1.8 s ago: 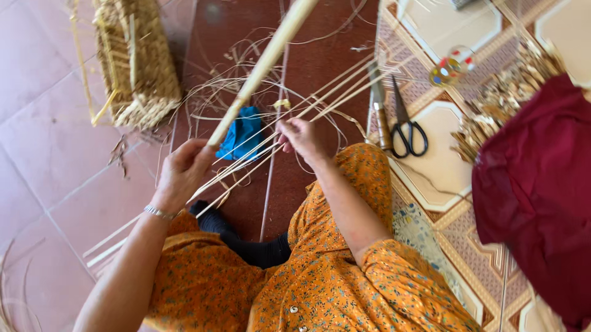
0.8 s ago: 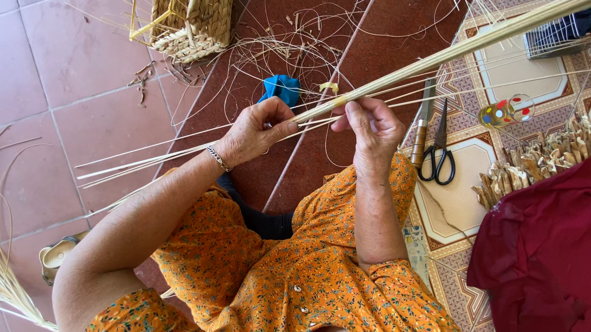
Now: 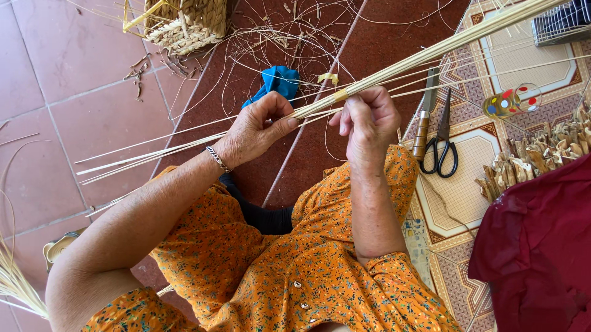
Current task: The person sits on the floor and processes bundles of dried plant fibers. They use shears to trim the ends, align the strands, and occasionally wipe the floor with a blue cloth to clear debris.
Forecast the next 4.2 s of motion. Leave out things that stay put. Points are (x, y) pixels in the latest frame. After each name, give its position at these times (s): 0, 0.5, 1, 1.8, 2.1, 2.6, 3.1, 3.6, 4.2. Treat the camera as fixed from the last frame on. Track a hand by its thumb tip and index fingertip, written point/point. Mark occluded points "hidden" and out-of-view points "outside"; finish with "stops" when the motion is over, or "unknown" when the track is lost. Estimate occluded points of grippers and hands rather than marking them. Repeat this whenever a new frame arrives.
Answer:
bundle of long pale reeds: (314, 108) (310, 104) (299, 99) (289, 87) (284, 79) (273, 89) (310, 101) (341, 120) (340, 135)
small yellow band: (340, 95) (341, 91) (335, 92) hidden hidden (310, 69) stops
left hand: (295, 123)/(288, 118) (289, 112)/(289, 120) (290, 111)/(285, 113) (282, 95)/(286, 102) (279, 87)/(281, 91) (272, 97)/(273, 95) (300, 115)/(296, 116) (314, 134)/(312, 126) (300, 118)/(281, 89)
right hand: (354, 98)/(352, 99) (348, 100)/(342, 99) (343, 91)/(344, 95) (337, 74)/(339, 75) (334, 44)/(334, 47) (330, 34)/(328, 37) (397, 92)/(385, 68) (387, 98)/(373, 95) (420, 102)/(413, 99)

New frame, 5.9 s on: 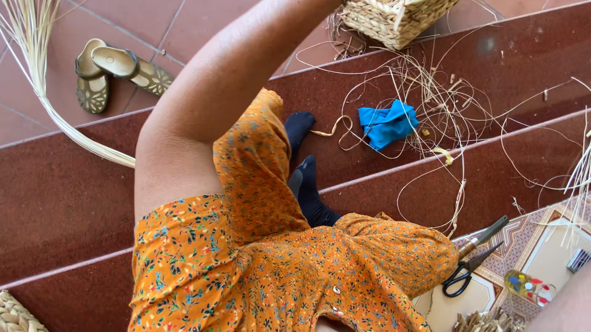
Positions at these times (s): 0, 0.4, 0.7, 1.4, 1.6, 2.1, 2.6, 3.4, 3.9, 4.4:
bundle of long pale reeds: hidden hidden hidden (433, 1) (444, 90) (415, 160) (414, 183) (402, 161) (399, 165) (406, 162)
black-handled shears: (469, 267) (469, 267) (469, 267) (469, 267) (469, 267) (469, 267) (469, 267) (469, 267) (439, 257) (457, 274)

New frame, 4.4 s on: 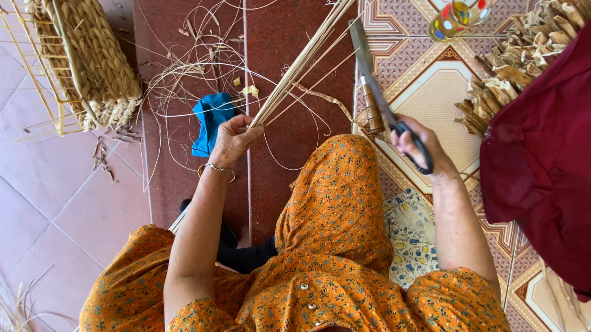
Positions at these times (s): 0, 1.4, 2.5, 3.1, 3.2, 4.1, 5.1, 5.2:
bundle of long pale reeds: (259, 122) (265, 143) (267, 162) (266, 162) (266, 163) (264, 160) (268, 165) (268, 164)
black-handled shears: (392, 122) (395, 102) (368, 111) (360, 118) (360, 118) (350, 117) stops
left hand: (263, 128)/(260, 127) (268, 148)/(270, 149) (270, 166)/(271, 174) (262, 162)/(266, 173) (262, 164)/(265, 176) (259, 163)/(266, 171) (267, 165)/(270, 176) (267, 163)/(270, 175)
right hand: (400, 132)/(389, 116) (397, 124)/(391, 90) (357, 129)/(361, 121) (350, 131)/(355, 125) (350, 129)/(352, 123) (348, 133)/(355, 130) stops

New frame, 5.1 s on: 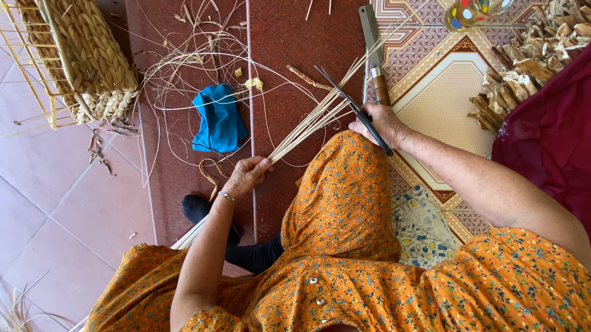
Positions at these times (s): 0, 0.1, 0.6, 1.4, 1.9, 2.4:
bundle of long pale reeds: (271, 160) (271, 158) (274, 164) (271, 163) (265, 163) (253, 154)
black-handled shears: (356, 110) (357, 110) (358, 107) (361, 111) (356, 98) (376, 86)
left hand: (270, 160)/(273, 170) (269, 158)/(273, 169) (272, 165)/(273, 177) (270, 162)/(273, 172) (267, 161)/(271, 172) (253, 151)/(261, 158)
right hand: (350, 126)/(361, 124) (350, 127)/(361, 124) (351, 112)/(356, 117) (350, 121)/(361, 126) (349, 105)/(354, 107) (367, 95)/(372, 93)

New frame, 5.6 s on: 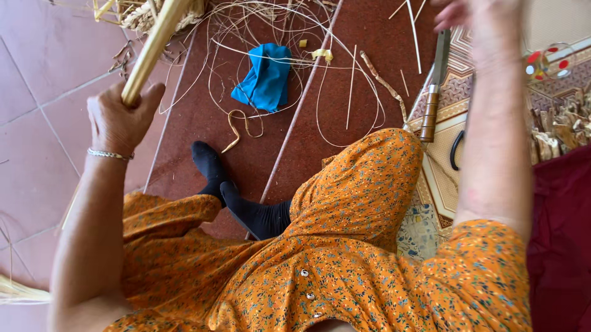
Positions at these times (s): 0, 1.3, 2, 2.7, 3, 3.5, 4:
bundle of long pale reeds: (132, 92) (171, 94) (168, 91) (254, 51) (256, 46) (262, 61) (231, 77)
thin fiber tying strip: hidden hidden (308, 41) (318, 66) (293, 91) (260, 55) (299, 8)
left hand: (161, 89)/(138, 106) (199, 88)/(180, 94) (194, 85)/(179, 94) (245, 53)/(255, 47) (249, 47)/(251, 47) (258, 73)/(271, 80) (240, 95)/(239, 96)
right hand: outside (265, 70)/(263, 69) outside (300, 56)/(297, 52) (268, 83)/(266, 76) (251, 31)/(263, 38) outside

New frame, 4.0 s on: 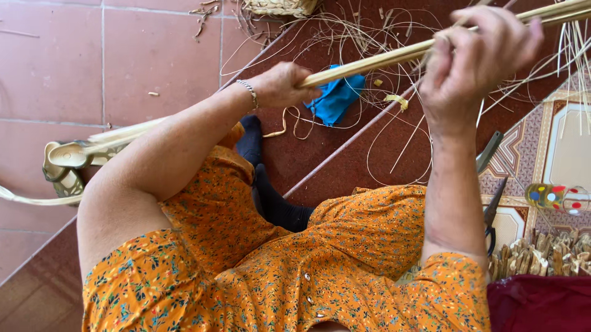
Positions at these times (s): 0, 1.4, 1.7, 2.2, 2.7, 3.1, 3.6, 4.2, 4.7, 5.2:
bundle of long pale reeds: (319, 79) (339, 65) (338, 75) (329, 67) (328, 74) (333, 73) (335, 78) (322, 86) stops
thin fiber tying strip: (425, 60) (343, 35) (325, 61) (320, 80) (327, 74) (316, 74) (322, 81) (305, 76) (292, 76) (291, 91)
left hand: (319, 98)/(313, 97) (338, 57)/(329, 79) (332, 62)/(335, 84) (330, 46)/(320, 76) (322, 83)/(331, 73) (333, 66)/(327, 78) (329, 73)/(316, 70) (311, 85)/(312, 75) (289, 78)/(290, 72) (278, 88)/(280, 87)
right hand: (453, 41)/(449, 46) (344, 42)/(352, 32) (362, 74)/(367, 64) (326, 89)/(325, 85) (346, 81)/(327, 91) (329, 80)/(329, 89) (327, 80)/(324, 71) (307, 84)/(313, 76) (305, 88)/(310, 80) (303, 90)/(307, 84)

